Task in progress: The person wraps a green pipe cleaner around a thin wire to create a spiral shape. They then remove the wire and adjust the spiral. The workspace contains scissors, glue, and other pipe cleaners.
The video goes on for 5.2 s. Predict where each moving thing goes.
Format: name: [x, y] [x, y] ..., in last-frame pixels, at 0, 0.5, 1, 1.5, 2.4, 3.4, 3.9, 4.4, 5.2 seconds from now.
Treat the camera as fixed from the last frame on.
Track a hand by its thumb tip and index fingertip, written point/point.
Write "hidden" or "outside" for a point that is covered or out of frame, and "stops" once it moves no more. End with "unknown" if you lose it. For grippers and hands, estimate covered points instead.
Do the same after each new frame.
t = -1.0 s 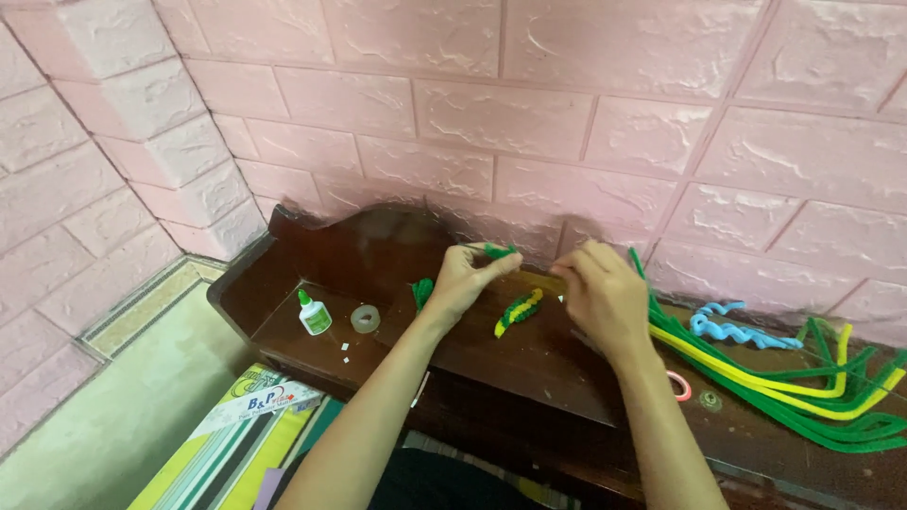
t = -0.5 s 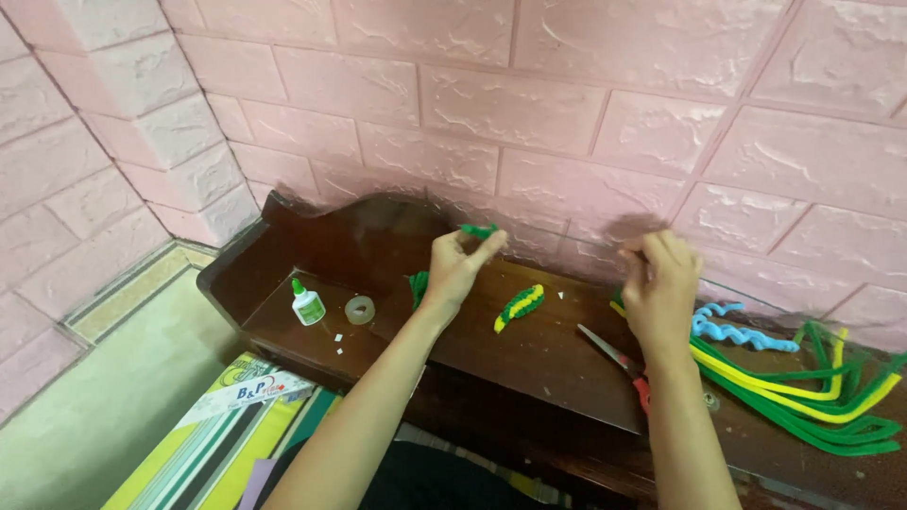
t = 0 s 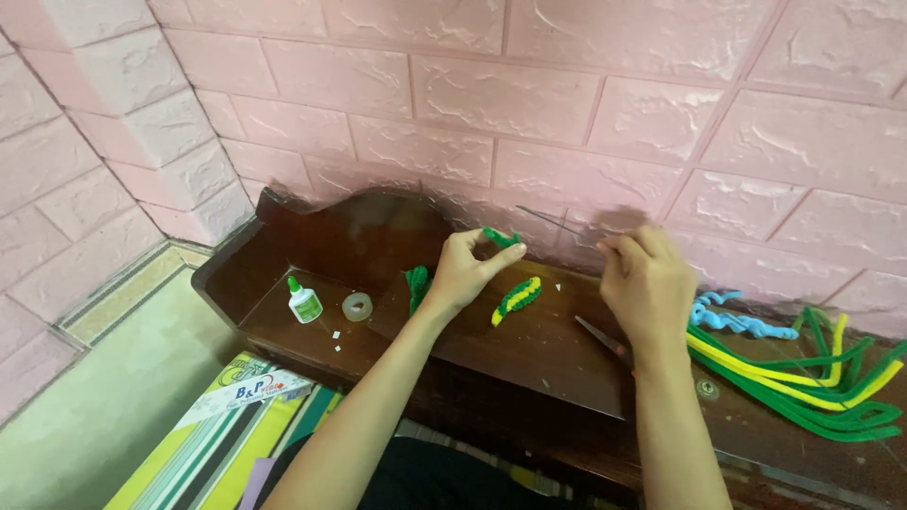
small green pipe cleaner spiral: [500, 238] [512, 249] [521, 259] [518, 259] [537, 253] [538, 253] [536, 258] [537, 246] [542, 247]
thin wire: [574, 229] [679, 361] hidden hidden hidden hidden hidden hidden hidden
left hand: [526, 249]/[520, 247] [537, 263]/[530, 258] [545, 279]/[540, 268] [542, 277]/[537, 271] [533, 256]/[537, 247] [539, 257]/[541, 246] [536, 261]/[538, 249] [539, 257]/[536, 235] [526, 248]/[522, 235]
right hand: [602, 244]/[606, 251] [565, 275]/[579, 283] [545, 269]/[535, 259] [545, 278]/[550, 275] [537, 280]/[549, 281] [549, 257]/[547, 255] [545, 257]/[543, 255] [567, 243]/[563, 241] [554, 249]/[552, 240]

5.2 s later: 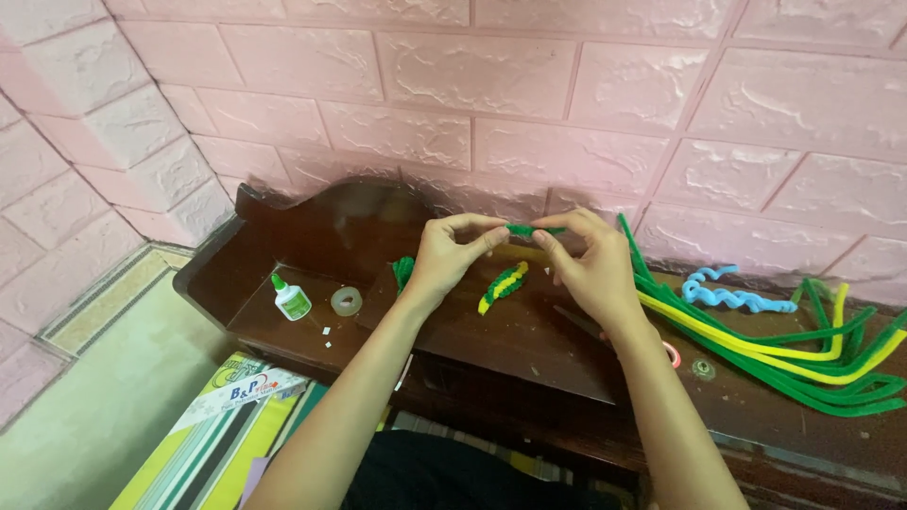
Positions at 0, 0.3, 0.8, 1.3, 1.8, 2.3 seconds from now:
small green pipe cleaner spiral: [524, 231] [527, 235] [534, 241] [473, 250] [476, 282] hidden
left hand: [508, 232]/[504, 219] [511, 229]/[510, 220] [525, 248]/[523, 233] [468, 264]/[460, 261] [474, 301]/[471, 294] [510, 291]/[505, 271]
right hand: [537, 232]/[534, 223] [533, 238]/[530, 227] [523, 249]/[523, 232] [541, 240]/[541, 224] [584, 196]/[577, 181] [675, 316]/[670, 310]

